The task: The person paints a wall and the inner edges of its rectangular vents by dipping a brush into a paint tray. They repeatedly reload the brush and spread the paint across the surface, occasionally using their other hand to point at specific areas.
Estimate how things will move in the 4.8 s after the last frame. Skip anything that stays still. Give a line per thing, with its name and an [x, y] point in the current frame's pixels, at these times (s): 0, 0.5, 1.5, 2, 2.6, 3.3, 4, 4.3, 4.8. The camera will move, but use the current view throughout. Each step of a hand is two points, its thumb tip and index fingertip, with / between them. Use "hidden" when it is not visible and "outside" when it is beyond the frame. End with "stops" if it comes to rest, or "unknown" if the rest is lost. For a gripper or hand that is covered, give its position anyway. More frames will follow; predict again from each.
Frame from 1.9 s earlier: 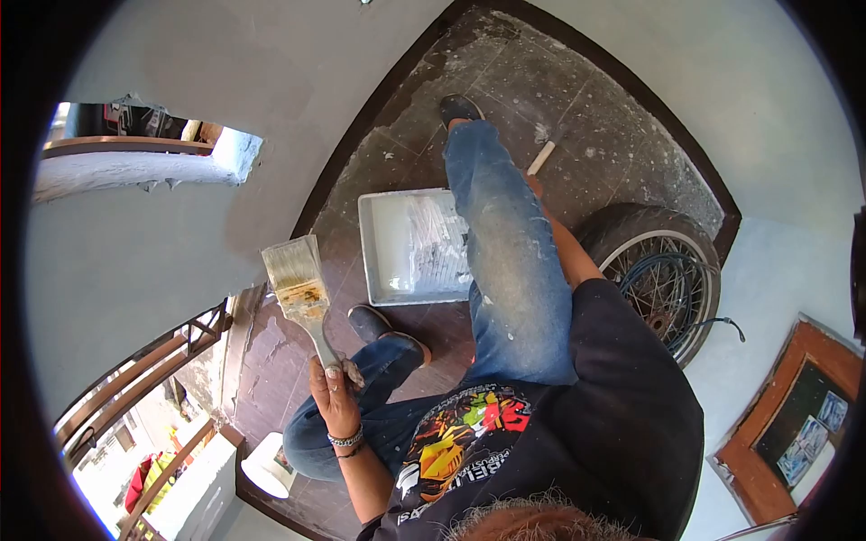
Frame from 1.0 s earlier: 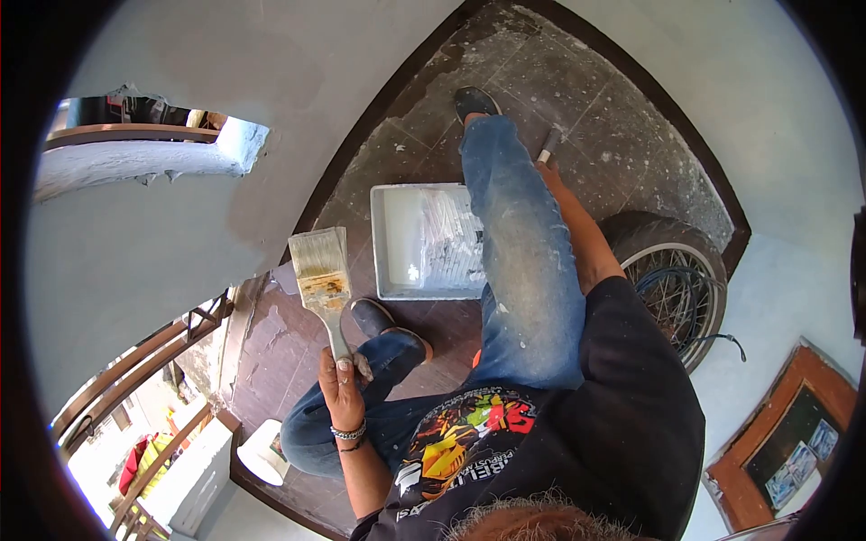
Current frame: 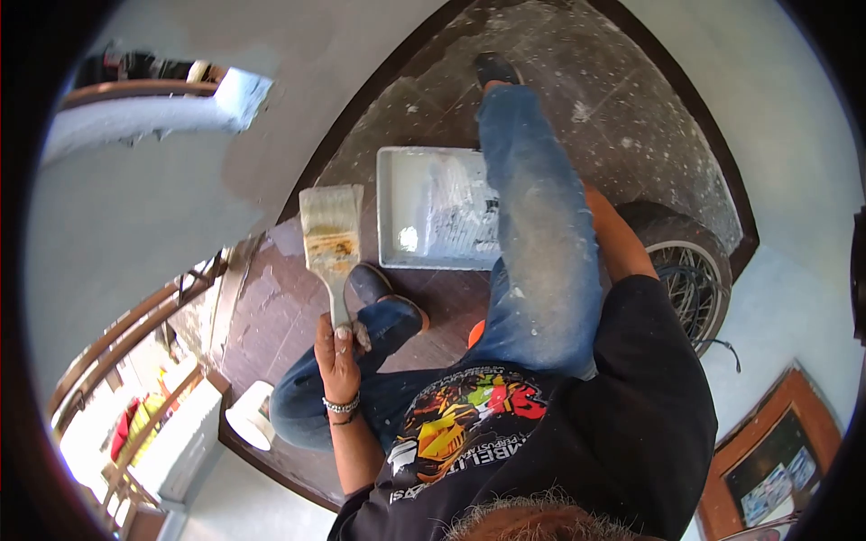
wide paintbrush with a pale handle: [332, 252] [331, 253] [331, 249] [341, 246] [343, 246] [349, 244] [291, 257] [292, 350] [289, 258]
rectangular paint tray: [441, 208] [438, 211] [443, 208] [438, 200] [441, 192] stops
left hand: [341, 326]/[351, 322] [337, 326]/[347, 321] [337, 322]/[347, 318] [345, 320]/[353, 315] [346, 321]/[354, 317] [350, 320]/[358, 314] [320, 358]/[332, 347] [326, 409]/[344, 401] [297, 357]/[309, 347]
right hand: [554, 190]/[550, 168] [481, 88]/[471, 67] [525, 220]/[517, 202] [514, 215]/[506, 199] [522, 217]/[515, 201] [523, 251]/[516, 237] [660, 189]/[662, 172] [596, 192]/[590, 168] [507, 204]/[512, 196]

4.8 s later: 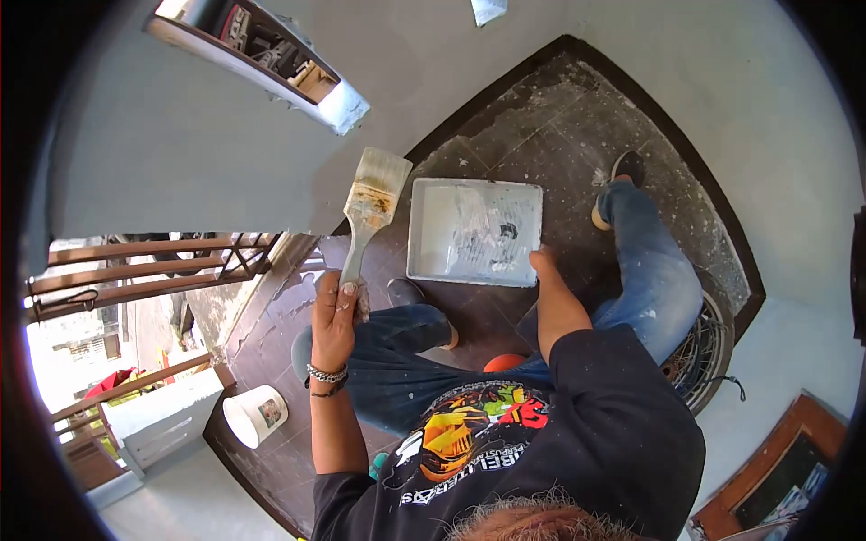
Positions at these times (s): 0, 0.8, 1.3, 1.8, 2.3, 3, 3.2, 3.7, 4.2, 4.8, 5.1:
wide paintbrush with a pale handle: [369, 207] [435, 180] [445, 176] [439, 182] [496, 172] [563, 205] [548, 196] [524, 184] [523, 183] [527, 193] [527, 197]
rectangular paint tray: [475, 233] [504, 202] [533, 189] [540, 199] stops
left hand: [349, 284]/[359, 283] [401, 239]/[406, 239] [407, 233]/[413, 234] [403, 245]/[409, 248] [470, 231]/[478, 245] [545, 353]/[530, 329] [467, 343]/[472, 307] [444, 297]/[453, 262] [438, 303]/[449, 265] [435, 298]/[447, 263] [441, 303]/[453, 267]
right hand: [531, 252]/[537, 247] [558, 188]/[565, 182] [583, 215]/[587, 214] [566, 253]/[570, 250] [538, 225]/[568, 205] [560, 214]/[565, 204] [549, 199]/[548, 191] [525, 188]/[528, 179] [525, 191]/[528, 183] [529, 195]/[532, 189] [526, 209]/[533, 193]

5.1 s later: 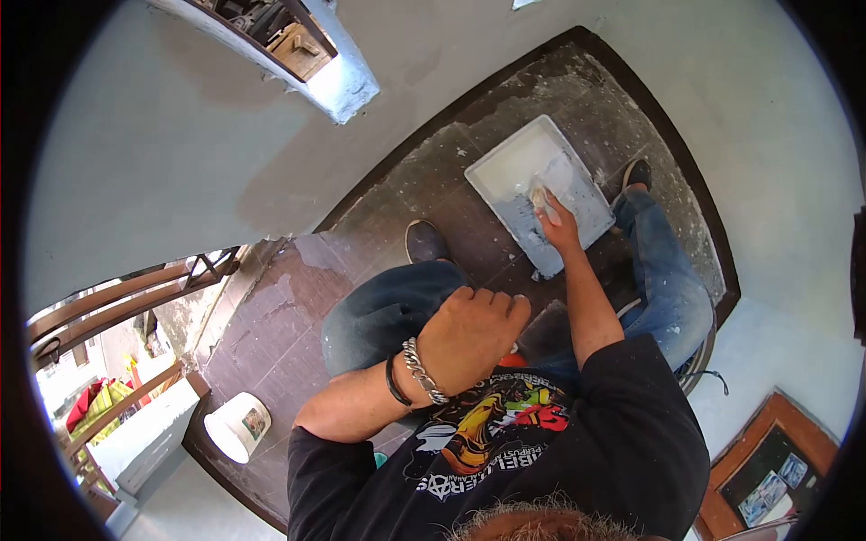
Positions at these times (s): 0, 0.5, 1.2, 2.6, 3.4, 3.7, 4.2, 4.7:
wide paintbrush with a pale handle: [540, 197] [540, 208] [555, 215] [426, 23] [442, 102] [461, 114] [430, 132] [434, 132]
left hand: [501, 343]/[517, 305] [507, 338]/[519, 302] [503, 341]/[512, 307] [484, 336]/[481, 310] [453, 312]/[456, 278] [463, 314]/[464, 272] [478, 306]/[483, 258] [483, 304]/[490, 258]
right hand: [538, 211]/[545, 194] [536, 218]/[541, 209] [550, 226]/[557, 216] [446, 46]/[439, 34] [451, 112]/[450, 106] [466, 128]/[465, 119] [433, 149]/[432, 138] [435, 146]/[435, 136]

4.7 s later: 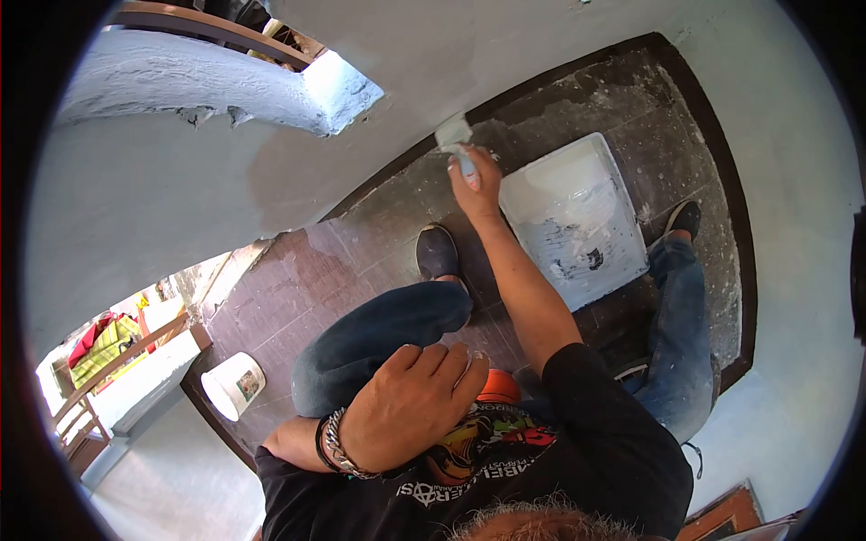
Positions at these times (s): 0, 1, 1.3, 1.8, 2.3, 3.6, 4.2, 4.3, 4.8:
wide paintbrush with a pale handle: [457, 142] [486, 130] [471, 150] [466, 142] [490, 140] [471, 131] [502, 94] [510, 77] hidden
left hand: [454, 405]/[473, 362] [468, 404]/[480, 371] [474, 408]/[493, 366] [481, 393]/[499, 348] [510, 384]/[527, 344] [501, 386]/[515, 347] [497, 387]/[512, 352] [496, 387]/[512, 356] [467, 371]/[477, 341]
right hand: [456, 161]/[458, 148] [481, 150]/[486, 139] [471, 170]/[475, 156] [472, 168]/[478, 152] [488, 164]/[495, 148] [471, 154]/[478, 139] [501, 112]/[507, 99] [510, 96]/[515, 81] outside

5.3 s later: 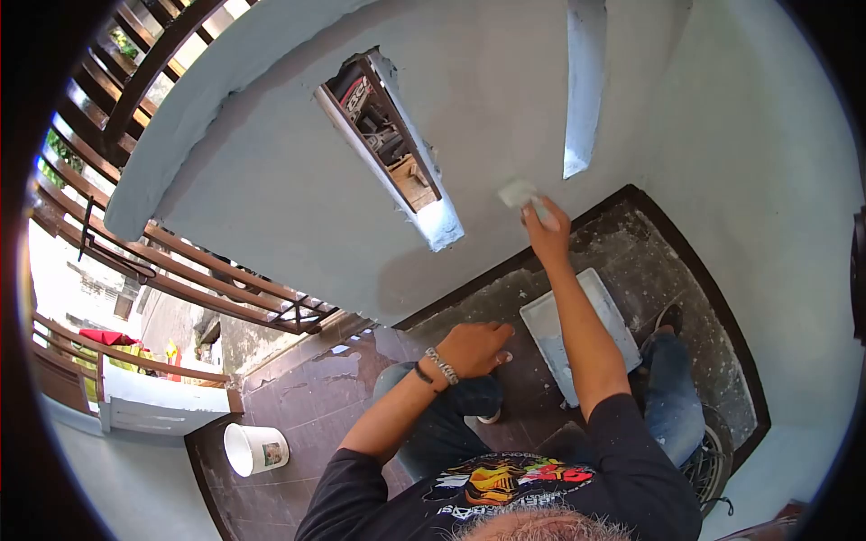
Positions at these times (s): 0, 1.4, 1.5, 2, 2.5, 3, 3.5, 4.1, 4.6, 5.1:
wide paintbrush with a pale handle: [525, 200] [474, 68] [490, 71] [494, 22] [474, 28] [431, 46] [490, 66] [519, 143] [509, 97] [511, 191]
left hand: [506, 360]/[508, 337] [520, 369]/[518, 348] [517, 372]/[516, 350] [524, 377]/[528, 354] [523, 376]/[525, 354] [524, 377]/[527, 355] [526, 378]/[530, 355] [528, 378]/[533, 355] [533, 375]/[535, 355] [531, 384]/[534, 363]
right hand: [524, 208]/[527, 200] [485, 98]/[488, 79] [494, 116]/[488, 94] [535, 62]/[509, 55] [515, 71]/[493, 64] [477, 89]/[469, 85] [533, 108]/[517, 103] [551, 190]/[536, 179] [515, 103]/[516, 98] [520, 201]/[520, 193]

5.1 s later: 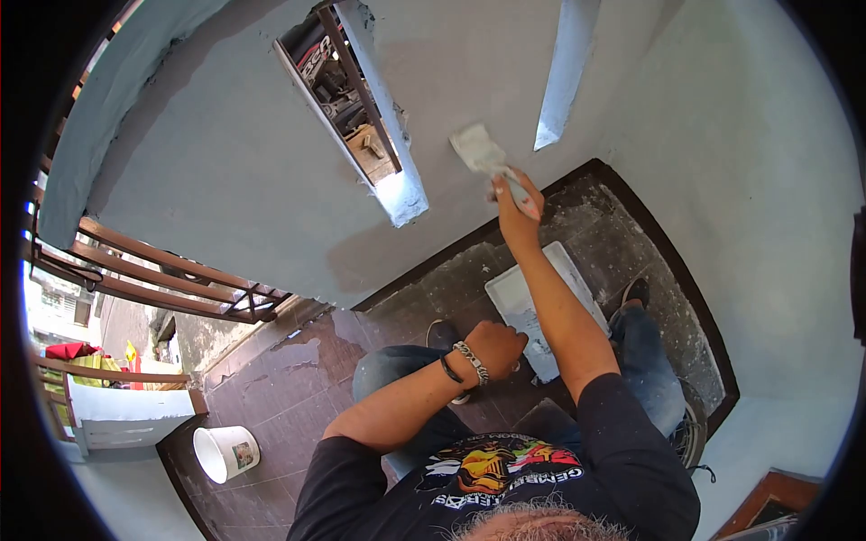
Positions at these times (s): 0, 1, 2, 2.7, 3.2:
wide paintbrush with a pale handle: [490, 161] [557, 272] [540, 296] [557, 316] [555, 318]
left hand: [512, 367]/[513, 344] [515, 385]/[517, 364] [520, 380]/[525, 360] [531, 380]/[536, 360] [529, 382]/[533, 361]
right hand: [499, 172]/[499, 163] [550, 264]/[549, 266] [535, 308]/[538, 299] [560, 315]/[560, 311] [567, 316]/[563, 316]

